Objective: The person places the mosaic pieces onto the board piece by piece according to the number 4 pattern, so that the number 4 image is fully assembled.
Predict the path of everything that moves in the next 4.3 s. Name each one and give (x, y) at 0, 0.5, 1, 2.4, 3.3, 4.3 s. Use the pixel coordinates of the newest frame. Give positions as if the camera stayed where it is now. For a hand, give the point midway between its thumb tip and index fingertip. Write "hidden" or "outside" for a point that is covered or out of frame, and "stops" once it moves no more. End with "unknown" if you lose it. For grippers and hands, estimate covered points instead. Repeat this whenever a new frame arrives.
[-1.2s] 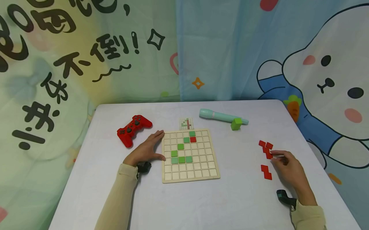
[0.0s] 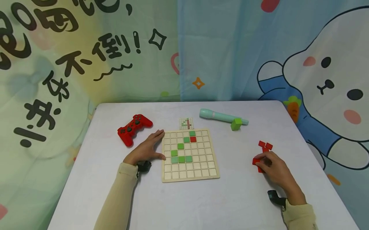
red square mosaic tile: (256, 162) (240, 156) (201, 147) (194, 145) stops
red square mosaic tile: (261, 170) (261, 170) (261, 170) hidden (262, 169) (196, 151)
right hand: (259, 160) (243, 154) (206, 144) (245, 147) (264, 169) (201, 151)

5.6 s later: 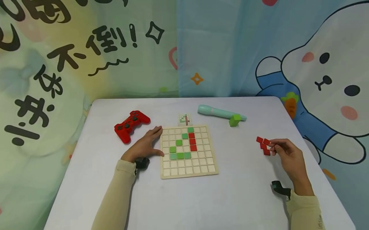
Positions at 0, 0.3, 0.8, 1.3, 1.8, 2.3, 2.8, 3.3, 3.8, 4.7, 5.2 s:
red square mosaic tile: (267, 152) (267, 152) (267, 152) (263, 152) (223, 149) (196, 155) stops
red square mosaic tile: (264, 146) (264, 146) (264, 146) (264, 146) (264, 146) (264, 146) (264, 146) (264, 146) (264, 146) (262, 147) (256, 147)
right hand: (272, 142) (275, 149) (270, 153) (267, 152) (229, 150) (201, 154) (199, 156) (245, 136) (268, 145) (266, 148) (259, 148)

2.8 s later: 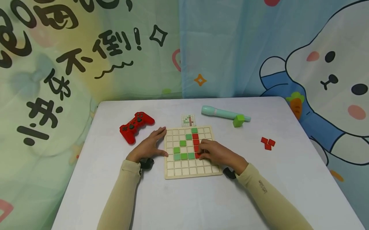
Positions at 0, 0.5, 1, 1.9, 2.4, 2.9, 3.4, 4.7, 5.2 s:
red square mosaic tile: (268, 147) (268, 147) (268, 147) (267, 148) (260, 148) (212, 158) (199, 162) stops
right hand: (202, 156) (249, 136) (272, 146) (271, 149) (264, 148) (218, 158) (205, 162) (277, 137) (273, 142)

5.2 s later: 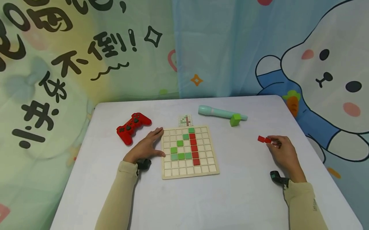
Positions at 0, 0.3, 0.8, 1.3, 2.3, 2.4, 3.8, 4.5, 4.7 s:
red square mosaic tile: (268, 141) (268, 140) (243, 141) (203, 168) (199, 169) stops
red square mosaic tile: (261, 139) (261, 139) (261, 139) (261, 139) (261, 139) (261, 139) (261, 139) (249, 137) (226, 143)
right hand: (270, 140) (272, 141) (248, 142) (208, 167) (204, 169) (204, 169) (266, 138) (253, 137) (231, 143)

